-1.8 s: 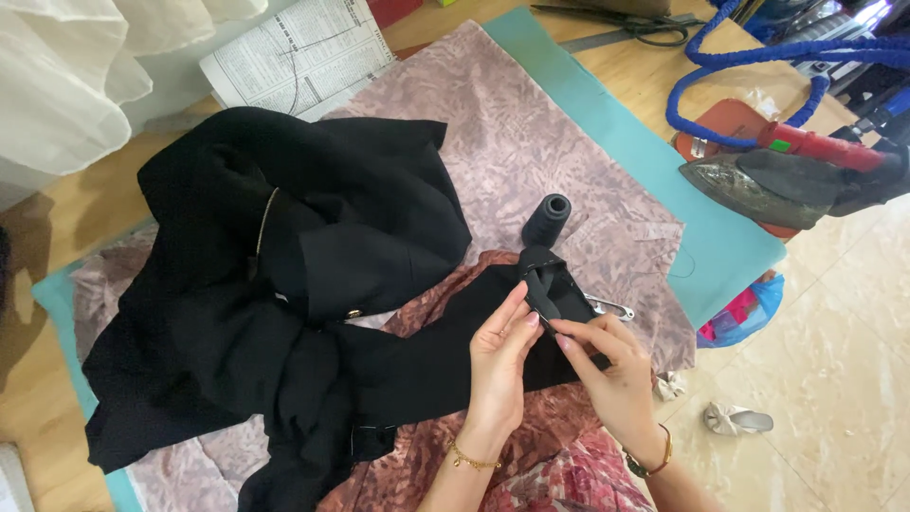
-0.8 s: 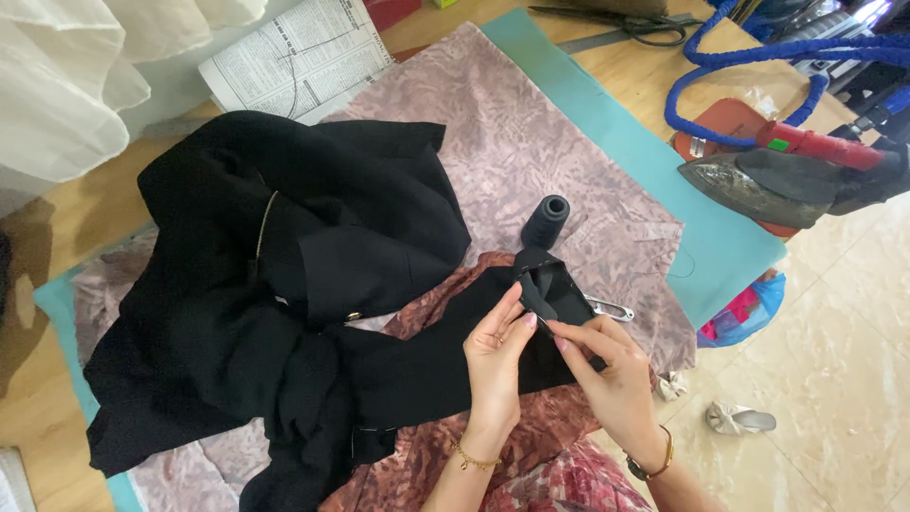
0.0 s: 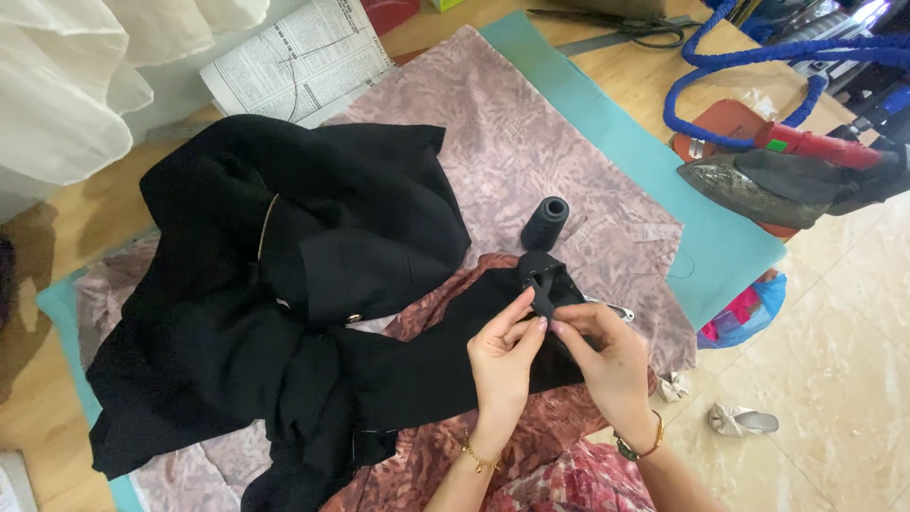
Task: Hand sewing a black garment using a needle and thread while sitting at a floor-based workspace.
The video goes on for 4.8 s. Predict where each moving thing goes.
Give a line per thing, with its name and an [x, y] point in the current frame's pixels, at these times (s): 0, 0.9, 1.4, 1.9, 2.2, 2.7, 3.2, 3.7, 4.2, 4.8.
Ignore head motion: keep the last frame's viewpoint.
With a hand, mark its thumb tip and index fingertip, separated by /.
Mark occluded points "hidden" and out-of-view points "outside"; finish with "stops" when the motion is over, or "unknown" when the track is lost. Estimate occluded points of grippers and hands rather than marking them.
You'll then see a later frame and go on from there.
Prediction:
sewing needle with thread: [549, 321] [541, 312] [542, 304] [576, 281] [576, 275] [559, 291] [562, 289] [566, 287] [569, 285] [561, 292]
left hand: [543, 323]/[530, 290] [533, 319]/[524, 285] [528, 316]/[512, 281] [521, 314]/[504, 281] [520, 313]/[511, 286] [517, 311]/[515, 289] [539, 316]/[539, 297] [546, 320]/[544, 298] [541, 304]/[522, 289] [577, 298]/[541, 279]
right hand: [560, 326]/[563, 315] [553, 309]/[554, 303] [563, 299]/[558, 297] [587, 284]/[583, 281] [589, 282]/[586, 273] [575, 286]/[574, 279] [558, 296]/[559, 287] [561, 296]/[563, 287] [589, 285]/[590, 277] [579, 297]/[579, 287]

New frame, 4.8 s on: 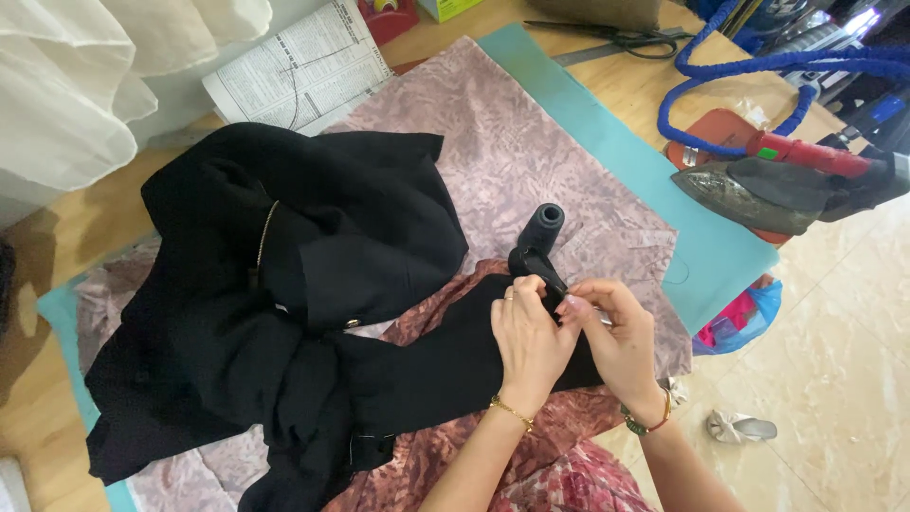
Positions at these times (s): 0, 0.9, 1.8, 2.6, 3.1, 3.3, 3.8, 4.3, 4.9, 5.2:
sewing needle with thread: [560, 294] [556, 313] [540, 317] [546, 324] [542, 318] [540, 316] [580, 296] [541, 317] stops
left hand: [576, 300]/[540, 281] [537, 325]/[527, 290] [529, 322]/[521, 289] [538, 327]/[531, 293] [535, 327]/[532, 296] [533, 323]/[526, 293] [533, 324]/[524, 292] [528, 320]/[516, 287] stops
right hand: [578, 299]/[578, 290] [575, 322]/[570, 312] [563, 333]/[552, 315] [559, 329]/[558, 319] [548, 327]/[545, 316] [560, 313]/[558, 310] [594, 294]/[586, 295] [565, 331]/[557, 314] stops

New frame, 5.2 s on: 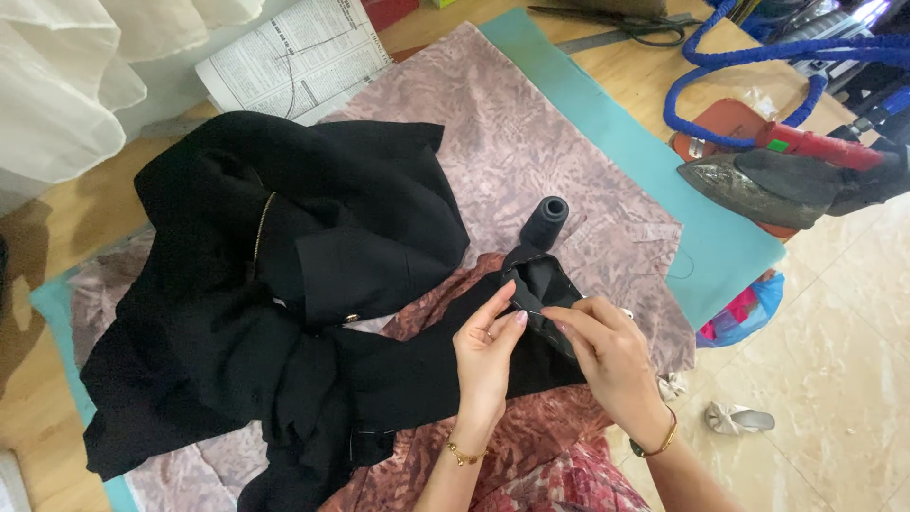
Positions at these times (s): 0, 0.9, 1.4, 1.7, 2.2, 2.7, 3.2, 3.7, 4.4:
sewing needle with thread: [535, 311] [541, 317] [545, 319] [544, 319] [532, 309] [541, 302] [553, 281] [564, 285] [564, 302]
left hand: [523, 316]/[511, 285] [528, 321]/[519, 285] [534, 323]/[526, 287] [527, 321]/[517, 286] [533, 323]/[525, 285] [537, 323]/[535, 289] [536, 322]/[532, 285] stops
right hand: [563, 328]/[550, 310] [566, 328]/[555, 313] [559, 324]/[557, 316] [563, 322]/[565, 312] [555, 306]/[545, 291] [541, 292]/[543, 295] [558, 266]/[551, 281] [568, 261]/[557, 280] [587, 281]/[582, 290]

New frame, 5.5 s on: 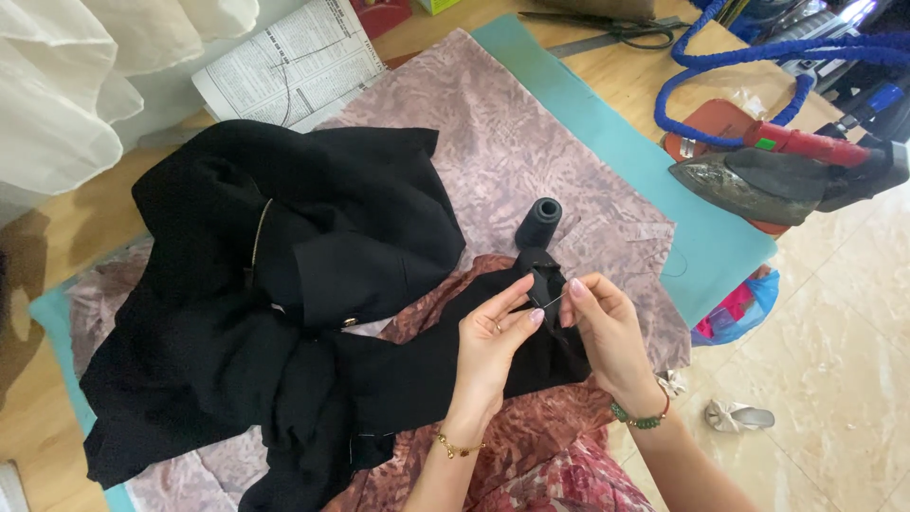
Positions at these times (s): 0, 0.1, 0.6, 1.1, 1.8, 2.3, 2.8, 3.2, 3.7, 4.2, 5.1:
left hand: [540, 318]/[530, 279] [540, 317]/[531, 278] [542, 316]/[533, 281] [542, 314]/[533, 280] [544, 314]/[532, 279] [539, 311]/[524, 276] [541, 313]/[527, 277] [543, 317]/[534, 278] [533, 312]/[519, 278] stops
right hand: [578, 285]/[569, 294] [577, 285]/[566, 294] [561, 299]/[556, 305] [554, 321]/[548, 295] [573, 326]/[569, 312] [575, 322]/[570, 314] [576, 315]/[576, 308] [575, 312]/[575, 308] [584, 309]/[582, 299] [570, 321]/[562, 310] [569, 322]/[563, 310]

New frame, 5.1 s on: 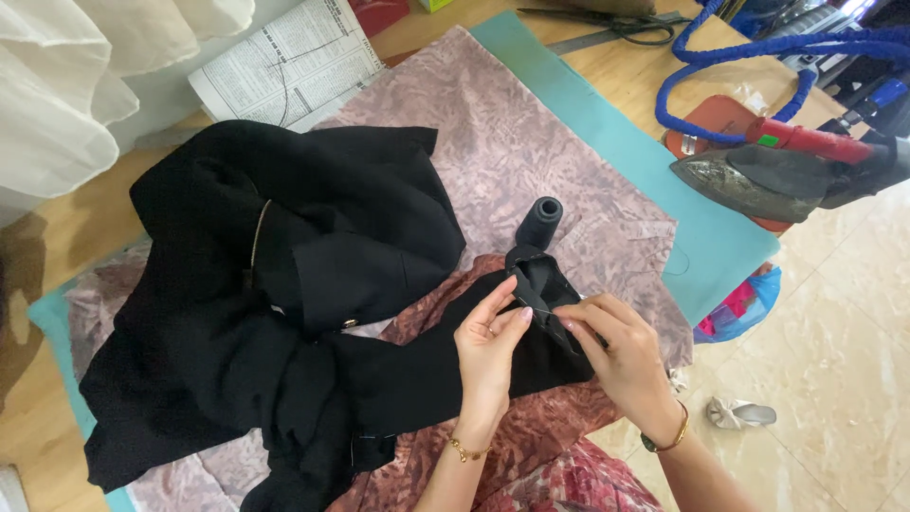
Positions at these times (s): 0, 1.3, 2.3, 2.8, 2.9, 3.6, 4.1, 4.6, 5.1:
left hand: [528, 313]/[515, 280] [536, 318]/[526, 281] [547, 330]/[543, 293] [542, 328]/[538, 287] stops
right hand: [569, 324]/[562, 312] [563, 322]/[559, 313] [551, 291]/[551, 295] [543, 313]/[542, 308] [541, 319]/[540, 311] [554, 292]/[553, 301] [558, 297]/[559, 308] [551, 308]/[555, 312] [556, 316]/[559, 317]

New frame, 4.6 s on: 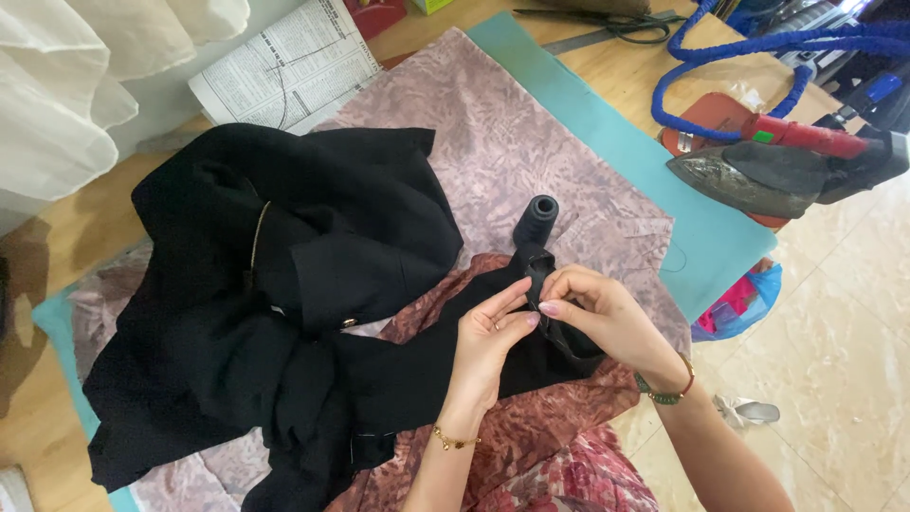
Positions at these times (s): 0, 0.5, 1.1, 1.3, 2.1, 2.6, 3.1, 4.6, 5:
sewing needle with thread: [542, 313] [544, 316] [552, 314] [559, 304] [556, 279] [557, 281] hidden hidden hidden
silver thread snips: [614, 302] [614, 302] [614, 302] [614, 302] [614, 302] [614, 302] [614, 302] [606, 300] [629, 268]
left hand: [535, 321]/[530, 282] [539, 319]/[531, 282] [533, 315]/[521, 277] [534, 315]/[522, 277] [532, 308]/[520, 275] [542, 313]/[548, 293] [539, 306]/[534, 304] [533, 287]/[527, 286] [525, 288]/[520, 288]
right hand: [548, 306]/[553, 310] [553, 314]/[556, 315] [576, 324]/[569, 310] [579, 312]/[574, 306] [574, 292]/[569, 284] [575, 287]/[571, 281] [615, 269]/[612, 260] [593, 310]/[601, 301] [639, 289]/[644, 279]

